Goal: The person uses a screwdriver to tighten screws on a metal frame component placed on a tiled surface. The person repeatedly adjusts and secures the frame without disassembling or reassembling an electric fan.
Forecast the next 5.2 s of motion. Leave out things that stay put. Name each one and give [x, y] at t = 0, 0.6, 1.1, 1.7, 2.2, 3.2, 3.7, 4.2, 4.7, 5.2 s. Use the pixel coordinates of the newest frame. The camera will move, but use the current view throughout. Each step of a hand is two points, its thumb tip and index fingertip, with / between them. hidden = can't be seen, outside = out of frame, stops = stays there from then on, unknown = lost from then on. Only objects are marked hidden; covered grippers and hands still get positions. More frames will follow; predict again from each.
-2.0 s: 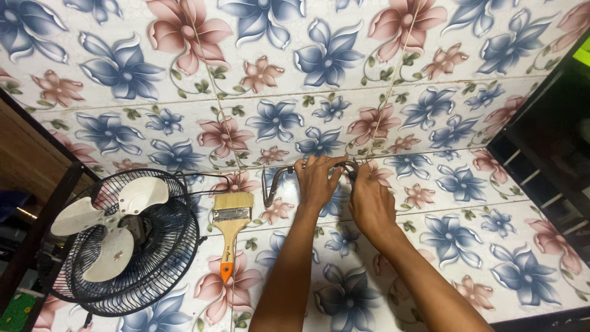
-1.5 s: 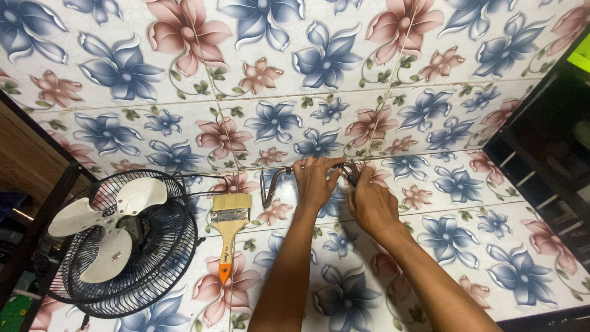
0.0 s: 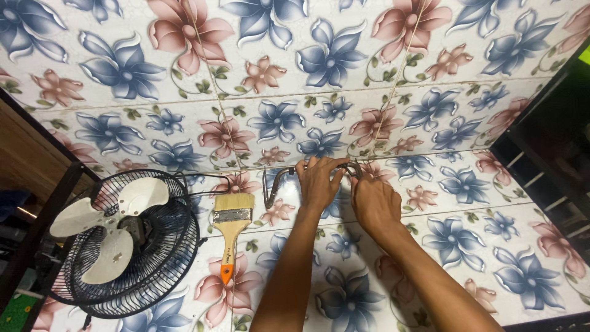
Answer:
right hand: [353, 181]/[363, 179] [352, 179]/[366, 185] [363, 187]/[364, 174] [352, 188]/[369, 178] [351, 180]/[363, 183] [352, 178]/[369, 178] [353, 181]/[363, 179] [351, 188]/[367, 176] [348, 180]/[358, 172] [354, 181]/[369, 181]

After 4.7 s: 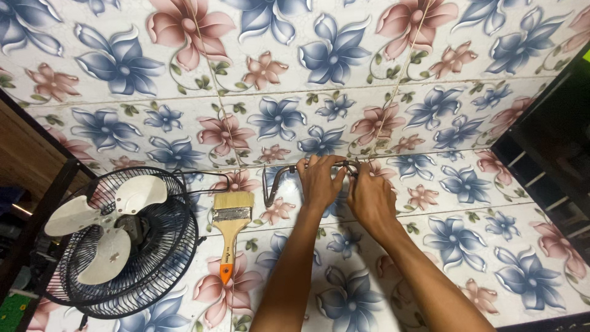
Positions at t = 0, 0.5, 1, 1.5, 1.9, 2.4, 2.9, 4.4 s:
black-handled screwdriver: [353, 176] [358, 178] [354, 176] [358, 179] [357, 180] [350, 173] [349, 174] [359, 237]
right hand: [352, 180]/[361, 172] [357, 181]/[372, 181] [355, 180]/[364, 178] [358, 174]/[358, 185] [356, 183]/[362, 178] [347, 184]/[354, 182] [349, 177]/[346, 181] [356, 241]/[361, 239]

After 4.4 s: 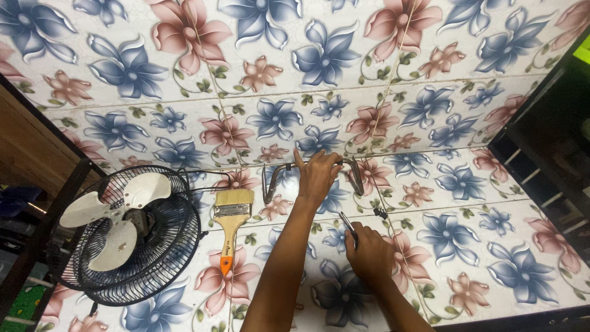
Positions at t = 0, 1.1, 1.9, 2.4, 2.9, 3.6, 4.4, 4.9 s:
U-shaped metal frame: [312, 163] [312, 161] [312, 161] [312, 161] [312, 162] [335, 143] [307, 205] [315, 207]
black-handled screwdriver: [350, 229] [400, 223] [373, 221] stops
left hand: [341, 167]/[339, 159] [377, 218]/[377, 204] [358, 223]/[358, 211] [354, 222]/[348, 207] [340, 173]/[344, 154] [356, 152]/[334, 142] [269, 177]/[275, 179] [275, 195]/[283, 196]
right hand: [348, 233]/[353, 231] [392, 219]/[395, 220] [361, 219]/[365, 217] stops

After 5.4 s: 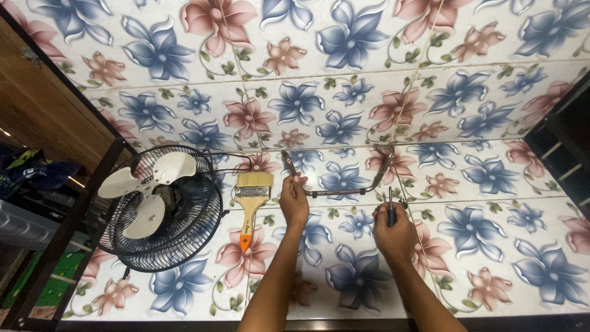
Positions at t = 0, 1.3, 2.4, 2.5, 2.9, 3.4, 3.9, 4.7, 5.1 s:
black-handled screwdriver: [391, 209] [371, 212] [344, 212] [344, 211] [344, 211] [343, 211] [344, 210] [340, 211] [317, 164]
left hand: [296, 178]/[299, 176] [340, 224]/[336, 202] [292, 180]/[291, 173] [288, 169]/[284, 162] [290, 159]/[287, 152] [291, 157]/[287, 151] [291, 158]/[290, 150] [295, 156]/[291, 152] [296, 158]/[290, 152]
right hand: [382, 208]/[383, 208] [356, 210]/[358, 209] [333, 208]/[338, 207] [333, 208]/[337, 208] [332, 208]/[338, 208] [332, 207]/[337, 207] [331, 206]/[336, 208] [331, 211]/[343, 202] [320, 170]/[318, 162]

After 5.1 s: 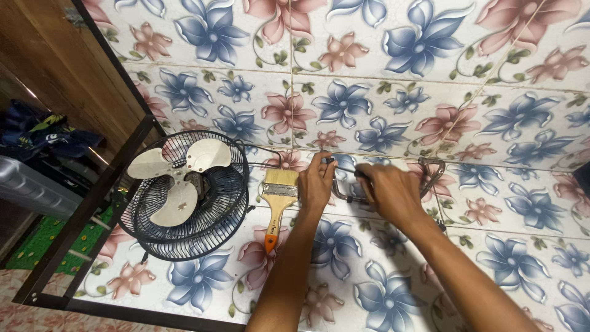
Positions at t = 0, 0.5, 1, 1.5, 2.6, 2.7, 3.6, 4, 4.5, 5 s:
black-handled screwdriver: [360, 173] [348, 159] [344, 159] [340, 156] [340, 156] [340, 155] stops
left hand: [335, 163]/[329, 156] [334, 163]/[328, 159] [332, 162]/[327, 158] [332, 160]/[326, 158] [331, 161]/[328, 157] [332, 162]/[328, 157] [323, 157]/[334, 160] stops
right hand: [363, 180]/[361, 172] [354, 165]/[350, 159] [352, 162]/[348, 161] [343, 158]/[346, 158] [342, 157]/[353, 153] [340, 157]/[353, 152] [345, 155]/[348, 151] [344, 154]/[352, 153] [357, 162]/[354, 149] [344, 154]/[359, 158]

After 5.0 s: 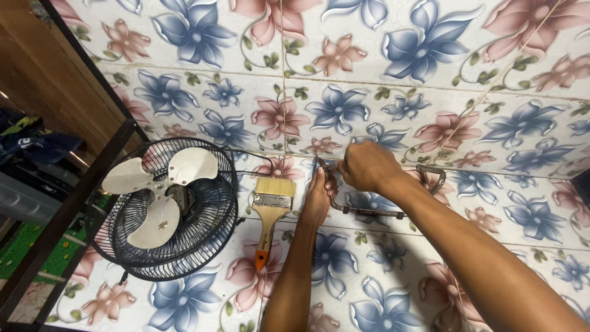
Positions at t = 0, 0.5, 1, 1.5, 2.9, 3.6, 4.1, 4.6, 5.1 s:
right hand: [340, 167]/[356, 170] [341, 162]/[338, 157] [344, 170]/[341, 165] [357, 175]/[351, 166] [349, 172]/[345, 164] [342, 174]/[346, 173] [344, 166]/[360, 181] [343, 172]/[359, 177] [353, 178]/[357, 171]

